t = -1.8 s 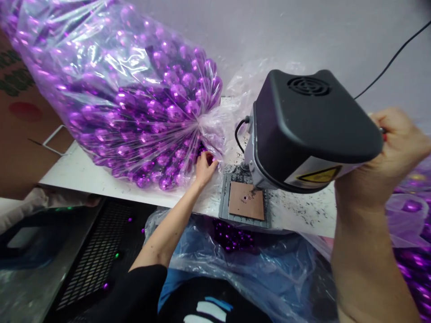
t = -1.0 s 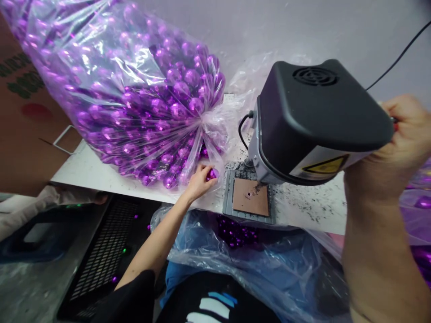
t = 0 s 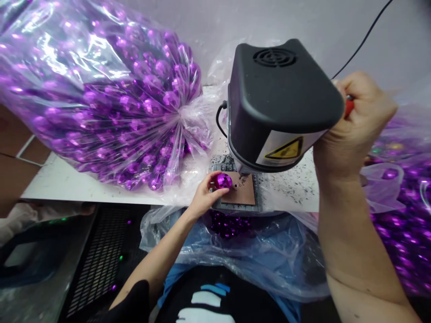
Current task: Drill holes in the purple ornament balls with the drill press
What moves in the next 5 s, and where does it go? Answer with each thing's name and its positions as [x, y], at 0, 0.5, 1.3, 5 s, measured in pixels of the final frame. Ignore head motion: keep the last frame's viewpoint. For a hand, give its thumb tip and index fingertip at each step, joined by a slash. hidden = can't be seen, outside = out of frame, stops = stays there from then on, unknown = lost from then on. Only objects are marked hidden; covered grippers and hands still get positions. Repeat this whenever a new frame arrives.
purple ornament ball: [224, 182] [234, 182] [238, 182] hidden
left hand: [229, 189]/[222, 173] [238, 189]/[234, 172] [244, 188]/[238, 173] [169, 197]/[152, 186]
right hand: [329, 80]/[326, 112] [334, 71]/[338, 112] [328, 81]/[330, 113] unknown

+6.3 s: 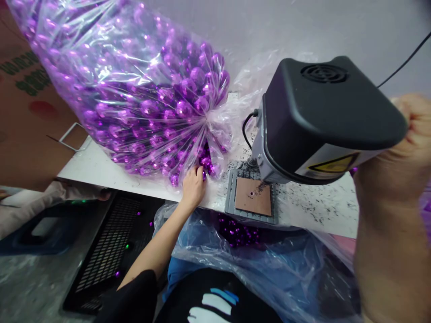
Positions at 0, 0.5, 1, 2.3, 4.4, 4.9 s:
red drill press lever: hidden hidden [399, 126] [408, 129] [335, 211] [324, 213]
purple ornament ball: [201, 172] [232, 197] [240, 197] [253, 188] [256, 191] [255, 193]
left hand: [202, 178]/[204, 166] [229, 192]/[232, 186] [244, 207]/[241, 187] [257, 196]/[253, 180] [264, 196]/[258, 188] [264, 196]/[255, 192]
right hand: [381, 98]/[376, 139] [380, 95]/[379, 134] [398, 92]/[383, 134] [405, 92]/[389, 133] [330, 206]/[321, 198] [317, 208]/[312, 203]

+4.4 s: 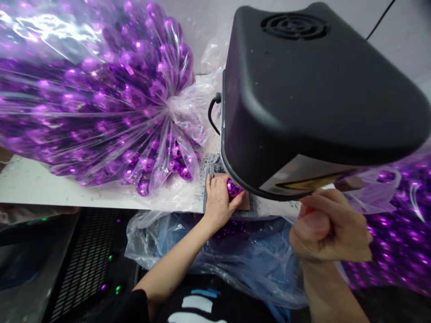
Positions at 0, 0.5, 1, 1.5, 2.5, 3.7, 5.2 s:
red drill press lever: [310, 214] [299, 213] hidden hidden hidden [398, 113] hidden
purple ornament ball: [234, 188] [233, 189] [234, 187] [233, 232] hidden hidden hidden
purple ornament ball: hidden hidden hidden hidden [182, 186] [233, 188] [233, 188]
left hand: [242, 192]/[236, 184] [242, 192]/[234, 188] [240, 191]/[233, 181] [234, 234]/[238, 215] [185, 191]/[185, 171] [241, 194]/[236, 182] [243, 193]/[237, 184]
right hand: [304, 208]/[295, 198] [291, 209]/[286, 203] unknown

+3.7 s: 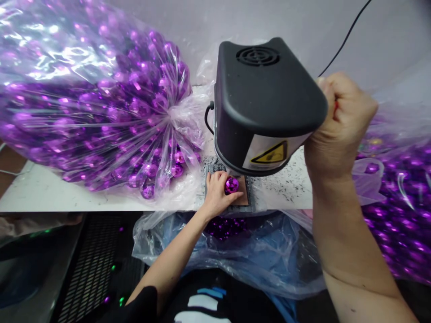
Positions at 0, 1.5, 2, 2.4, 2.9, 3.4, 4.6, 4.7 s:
purple ornament ball: [232, 186] [231, 185] [231, 185] [232, 185] [235, 226] hidden hidden hidden
purple ornament ball: hidden hidden hidden hidden hidden [173, 158] [216, 185] [221, 183]
left hand: [239, 190]/[233, 180] [241, 189]/[235, 182] [241, 189]/[235, 182] [240, 190]/[235, 179] [242, 230]/[240, 210] [182, 166]/[178, 152] [223, 187]/[218, 176] [228, 188]/[221, 174]

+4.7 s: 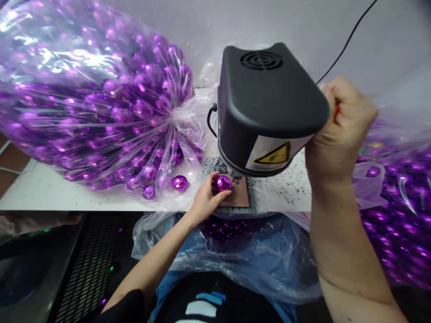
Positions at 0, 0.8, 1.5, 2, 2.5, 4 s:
red drill press lever: [336, 110] [337, 110] [329, 184] [310, 196] [297, 204] hidden
purple ornament ball: [222, 184] [232, 185] [233, 186] [232, 186] [231, 189] hidden
left hand: [228, 190]/[222, 175] [239, 188]/[234, 179] [240, 191]/[237, 184] [242, 194]/[234, 180] [240, 193]/[236, 183] [185, 179]/[178, 173]
right hand: [322, 82]/[311, 116] [315, 89]/[316, 121] [298, 169]/[297, 173] unknown

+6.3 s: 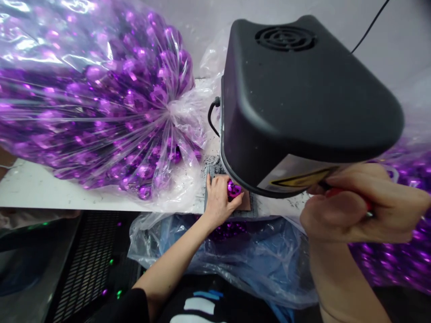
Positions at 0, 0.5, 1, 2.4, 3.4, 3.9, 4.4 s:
red drill press lever: hidden [325, 217] [317, 212] [330, 198] hidden hidden [374, 112]
purple ornament ball: hidden hidden hidden hidden [172, 147] [186, 178] [218, 191]
left hand: [240, 193]/[237, 182] [240, 193]/[237, 180] [241, 194]/[238, 180] [240, 193]/[236, 181] [177, 160]/[177, 152] [178, 172]/[188, 163] [227, 200]/[219, 182]

